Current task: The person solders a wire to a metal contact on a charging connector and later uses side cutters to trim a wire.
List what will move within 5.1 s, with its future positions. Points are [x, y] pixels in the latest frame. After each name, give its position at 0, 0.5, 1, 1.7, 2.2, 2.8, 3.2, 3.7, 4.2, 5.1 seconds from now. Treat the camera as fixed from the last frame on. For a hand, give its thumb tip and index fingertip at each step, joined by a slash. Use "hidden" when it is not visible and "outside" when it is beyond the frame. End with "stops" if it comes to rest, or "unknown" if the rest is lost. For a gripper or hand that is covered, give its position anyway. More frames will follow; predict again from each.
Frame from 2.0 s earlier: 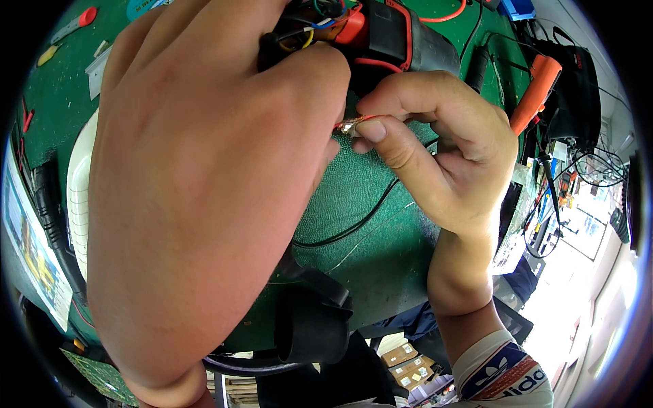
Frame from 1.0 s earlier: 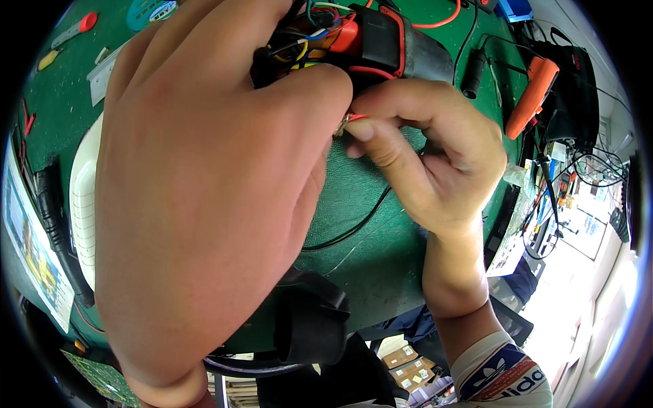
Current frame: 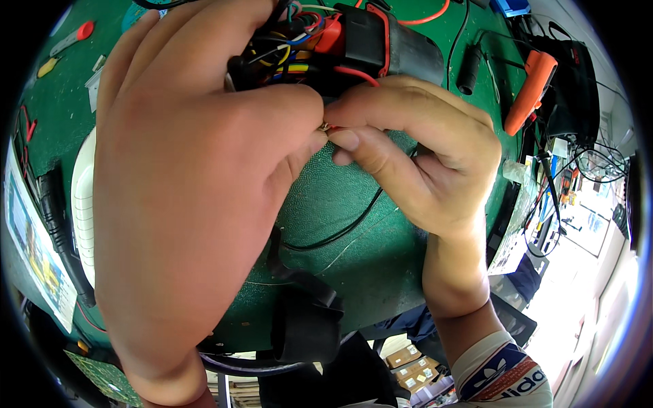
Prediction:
red wire with metal terminal: [335, 128] [354, 114] [351, 109] [328, 114] [327, 109] [317, 104] [311, 102] [317, 93] [328, 99] [348, 88]
black cable with stripped red lead: hidden [325, 123] [293, 127] [311, 113] [316, 111] [306, 109] [302, 104] [306, 99] [308, 103] [311, 107]
left hand: [286, 134]/[272, 106] [290, 124]/[284, 103] [288, 125]/[282, 106] [272, 131]/[263, 110] [274, 135]/[264, 114] [261, 136]/[252, 114] [257, 137]/[248, 116] [259, 131]/[250, 110] [264, 119]/[255, 98] [272, 107]/[263, 87]
right hand: [338, 127]/[342, 112] [343, 118]/[343, 104] [342, 119]/[339, 102] [361, 102]/[366, 82] [358, 90]/[350, 80] [347, 82]/[343, 78] [322, 84]/[318, 70] [349, 70]/[339, 53] [339, 99]/[345, 74] [343, 72]/[345, 62]

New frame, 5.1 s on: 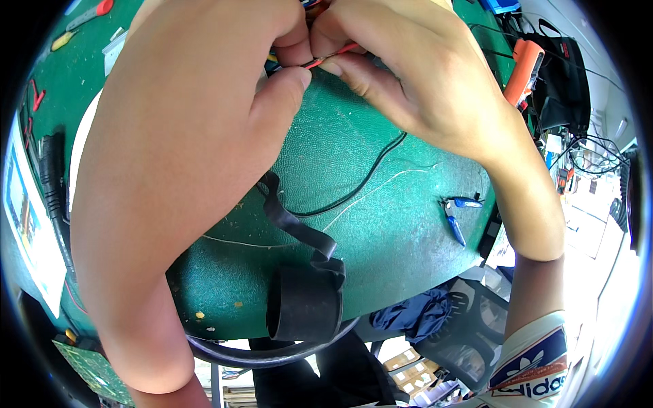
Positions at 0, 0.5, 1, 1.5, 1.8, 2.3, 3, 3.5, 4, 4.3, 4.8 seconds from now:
red wire with metal terminal: [341, 51] [343, 47] [334, 52] [332, 60] [346, 57] [360, 45] [336, 37] [328, 26] [320, 26] stops
black cable with stripped red lead: [307, 65] [308, 61] [308, 57] [307, 68] [310, 68] [301, 68] [339, 78] stops
left hand: [270, 66]/[263, 48] [278, 67]/[269, 47] [283, 61]/[276, 40] [284, 72]/[271, 55] [285, 71]/[274, 57] [280, 76]/[277, 58] [319, 53]/[305, 37] [305, 42]/[293, 8] [298, 37]/[299, 3] [289, 38]/[281, 19] [329, 28]/[296, 16]
right hand: [336, 40]/[339, 28] [336, 55]/[341, 41] [340, 44]/[345, 25] [354, 63]/[357, 42] [363, 57]/[366, 36] [366, 53]/[375, 31] [341, 49]/[353, 21] [344, 35]/[356, 9] [338, 37]/[355, 19] [342, 39]/[365, 23] [341, 37]/[359, 29]

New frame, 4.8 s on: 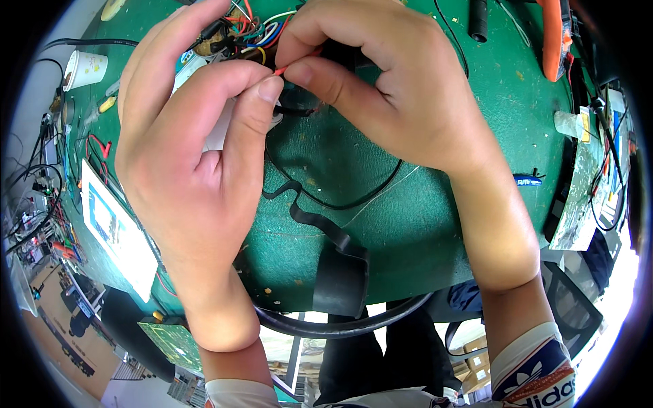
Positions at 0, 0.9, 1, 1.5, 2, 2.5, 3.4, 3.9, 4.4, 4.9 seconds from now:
red wire with metal terminal: [280, 71] [284, 65] [285, 68] [281, 79] [278, 100] [269, 85] [256, 82] [258, 55] [265, 54] [245, 72]
left hand: [286, 69]/[261, 68] [262, 92]/[246, 67] [265, 90]/[251, 70] [254, 98]/[246, 85] [255, 108]/[251, 101] [255, 62]/[258, 64] [223, 76]/[236, 84] [235, 77]/[237, 64] [242, 84]/[251, 74] [251, 92]/[254, 83]
right hand: [304, 67]/[309, 58] [310, 63]/[316, 52] [309, 67]/[311, 55] [310, 70]/[307, 58] [304, 86]/[301, 83] [295, 70]/[300, 64] [299, 67]/[314, 63] [285, 46]/[292, 39] [280, 56]/[273, 38] [285, 63]/[267, 53]

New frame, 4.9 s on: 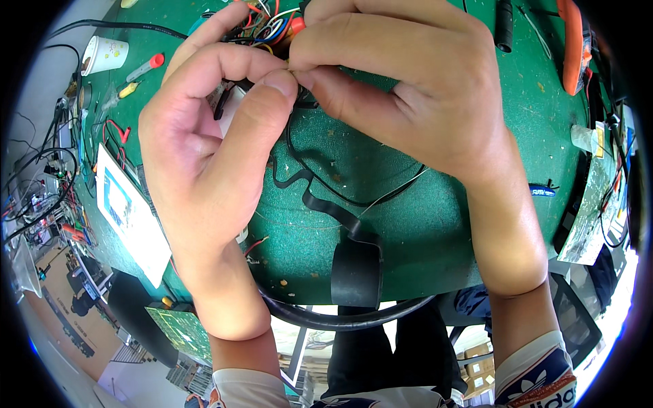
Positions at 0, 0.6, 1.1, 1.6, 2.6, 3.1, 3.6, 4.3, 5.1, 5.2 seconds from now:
red wire with metal terminal: [290, 67] [299, 53] [291, 50] [286, 47] [316, 40] stops
blue-handled side cutters: [542, 190] [542, 190] [542, 190] [522, 166] [476, 123] [375, 109] [362, 109] [359, 115] [356, 119] [350, 121]
left hand: [294, 88]/[296, 78] [258, 79]/[266, 73] [258, 79]/[266, 63] [265, 73]/[267, 70] [293, 77]/[293, 69] [287, 90]/[287, 76] [289, 88]/[291, 73] [292, 90]/[293, 73] [289, 90]/[293, 67] [289, 90]/[292, 67]
right hand: [328, 61]/[316, 51] [337, 53]/[331, 38] [314, 80]/[314, 59] [460, 69]/[462, 46] [503, 153]/[471, 97] [410, 148]/[382, 63] [400, 144]/[367, 59] [395, 138]/[367, 63] [359, 155]/[361, 131] [354, 152]/[359, 138]

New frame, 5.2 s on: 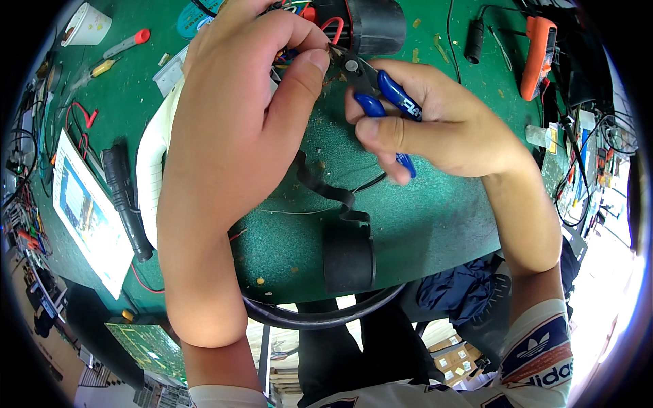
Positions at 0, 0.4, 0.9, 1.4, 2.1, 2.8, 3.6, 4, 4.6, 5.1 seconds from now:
red wire with metal terminal: [338, 33] [343, 33] [344, 32] [346, 31] [346, 33] [341, 34] [333, 32] [328, 31] [316, 26] [314, 26]
blue-handled side cutters: [379, 96] [382, 96] [385, 95] [387, 94] [385, 92] [392, 97] [397, 112] [392, 118] [396, 107] [387, 106]
left hand: [305, 69]/[309, 49] [306, 69]/[311, 50] [304, 74]/[311, 51] [302, 71]/[313, 48] [302, 71]/[315, 46] [312, 68]/[326, 42] [314, 67]/[335, 48] [309, 44]/[320, 27] [285, 37]/[296, 24] [280, 38]/[293, 25]
right hand: [358, 132]/[359, 122] [357, 123]/[367, 123] [358, 121]/[369, 124] [374, 104]/[368, 115] [379, 111]/[355, 109] [379, 122]/[353, 105] [389, 114]/[365, 124] [388, 108]/[349, 123] [373, 97]/[344, 122] [363, 92]/[333, 110]

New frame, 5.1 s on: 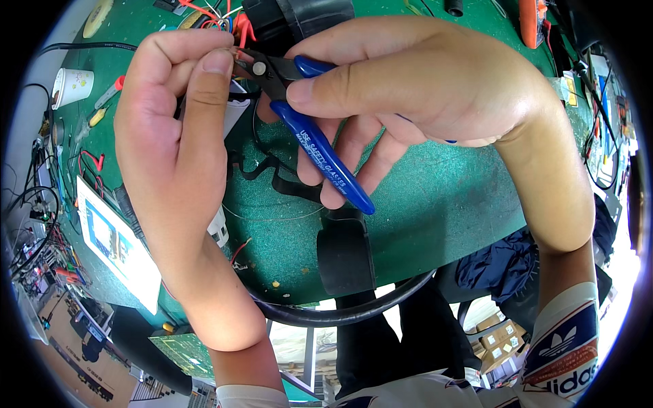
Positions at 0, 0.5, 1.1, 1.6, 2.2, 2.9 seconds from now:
red wire with metal terminal: [244, 34] [246, 31] [244, 28] [247, 31] [240, 40] [255, 42]
blue-handled side cutters: [296, 100] [296, 95] [281, 94] [286, 91] [432, 34] [509, 115]
left hand: [212, 59]/[224, 41] [217, 59]/[226, 42] [223, 60]/[230, 42] [226, 58]/[232, 42] [218, 52]/[225, 39] [224, 55]/[234, 46]
right hand: [288, 88]/[285, 111] [290, 87]/[283, 116] [289, 96]/[301, 137] [285, 94]/[291, 129] [424, 56]/[402, 35] [308, 43]/[277, 7]

